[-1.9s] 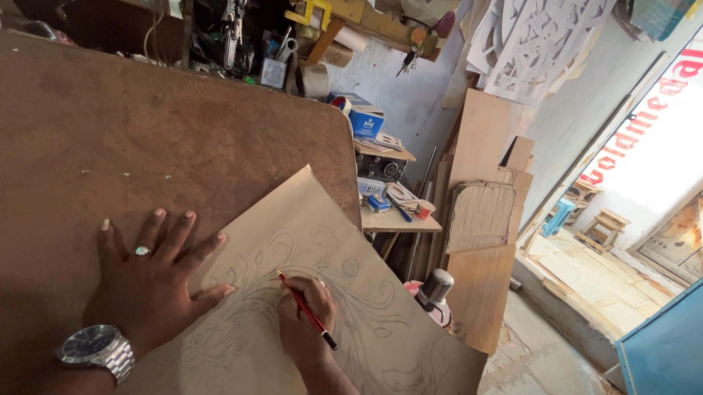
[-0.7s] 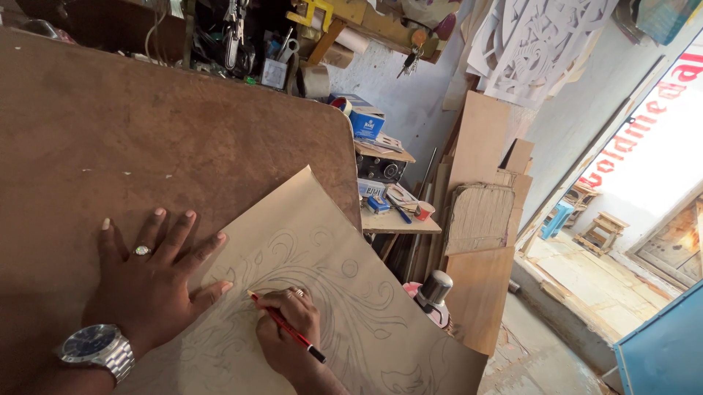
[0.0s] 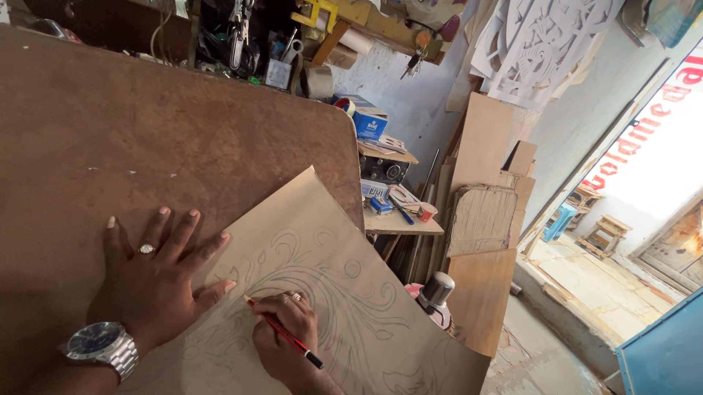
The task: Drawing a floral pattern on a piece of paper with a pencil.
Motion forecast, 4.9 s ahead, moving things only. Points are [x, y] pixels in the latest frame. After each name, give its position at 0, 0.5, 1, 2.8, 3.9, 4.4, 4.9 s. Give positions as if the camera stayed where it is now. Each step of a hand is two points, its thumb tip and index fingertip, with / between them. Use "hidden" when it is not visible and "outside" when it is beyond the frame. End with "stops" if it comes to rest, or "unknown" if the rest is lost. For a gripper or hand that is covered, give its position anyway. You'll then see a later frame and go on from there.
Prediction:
left hand: [228, 288]/[225, 232] [230, 286]/[224, 230] [232, 282]/[226, 229] [231, 271]/[222, 219] [225, 272]/[224, 221] [224, 266]/[223, 220] [215, 268]/[218, 223]
right hand: [265, 321]/[258, 312] [260, 329]/[253, 317] [255, 334]/[249, 324] unknown

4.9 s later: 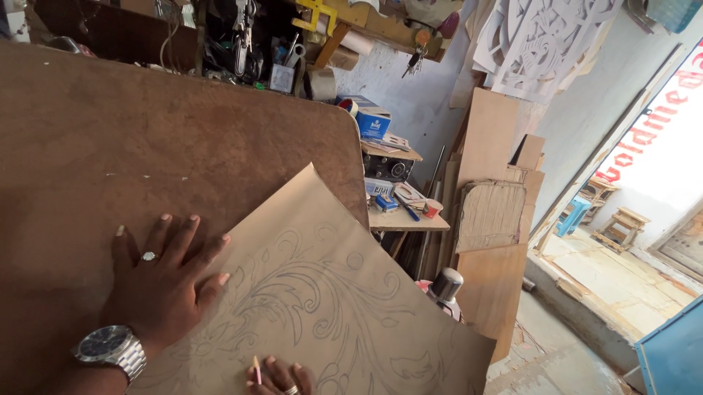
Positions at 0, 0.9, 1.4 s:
red pencil: hidden [314, 344] [404, 329]
large tan paper with floral sketch: [315, 321] [249, 294] [222, 292]
left hand: [221, 278]/[223, 235] [67, 280]/[55, 251] [24, 298]/[9, 278]

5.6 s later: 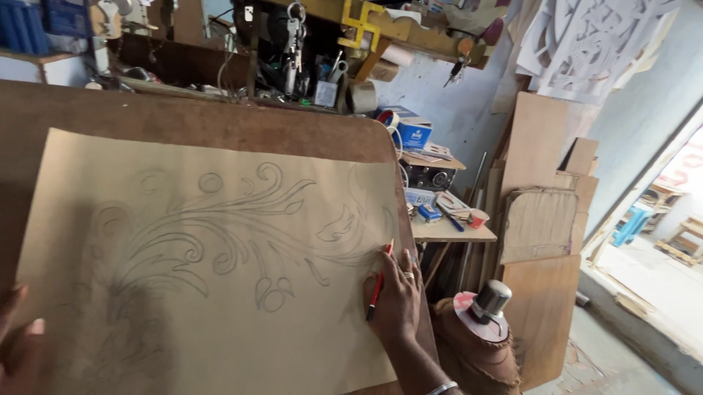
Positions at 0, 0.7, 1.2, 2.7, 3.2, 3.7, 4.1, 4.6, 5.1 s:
large tan paper with floral sketch: [214, 263] [229, 272] [230, 271] [232, 270] [233, 271] [232, 261] stops
white sheet with printed floral design: hidden hidden outside outside outside [176, 367] stops
left hand: [40, 326]/[17, 293] outside/[128, 355] outside unknown

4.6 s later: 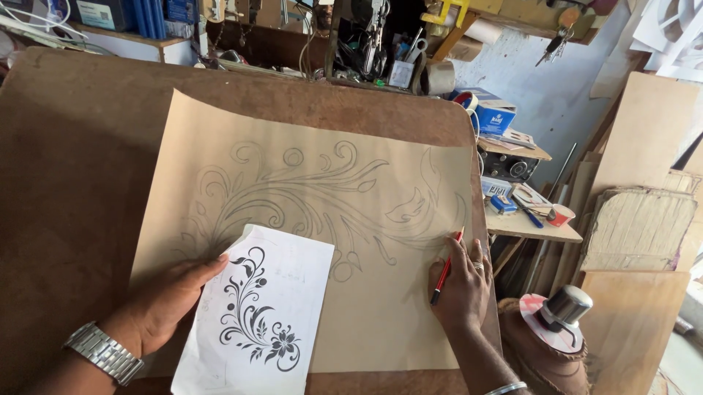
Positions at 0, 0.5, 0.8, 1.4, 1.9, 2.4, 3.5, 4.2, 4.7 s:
white sheet with printed floral design: [258, 315] [256, 317] [255, 316] [255, 316] [255, 317] [253, 315] [247, 320] [273, 385] [273, 385]
left hand: [226, 256]/[241, 279] [226, 259]/[240, 279] [225, 258]/[239, 281] [223, 258]/[236, 278] [223, 259]/[239, 279] [222, 257]/[234, 280] [223, 258]/[238, 276] [254, 377]/[251, 378] [259, 394]/[265, 377]

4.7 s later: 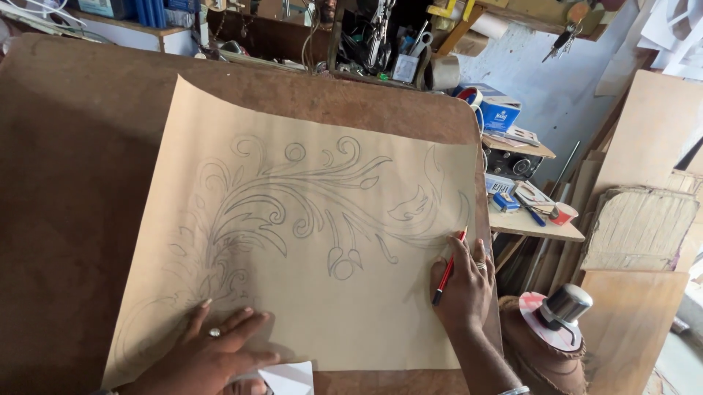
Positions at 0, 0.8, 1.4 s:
left hand: [257, 394]/[263, 376] [259, 369]/[260, 310] [250, 342]/[257, 299]

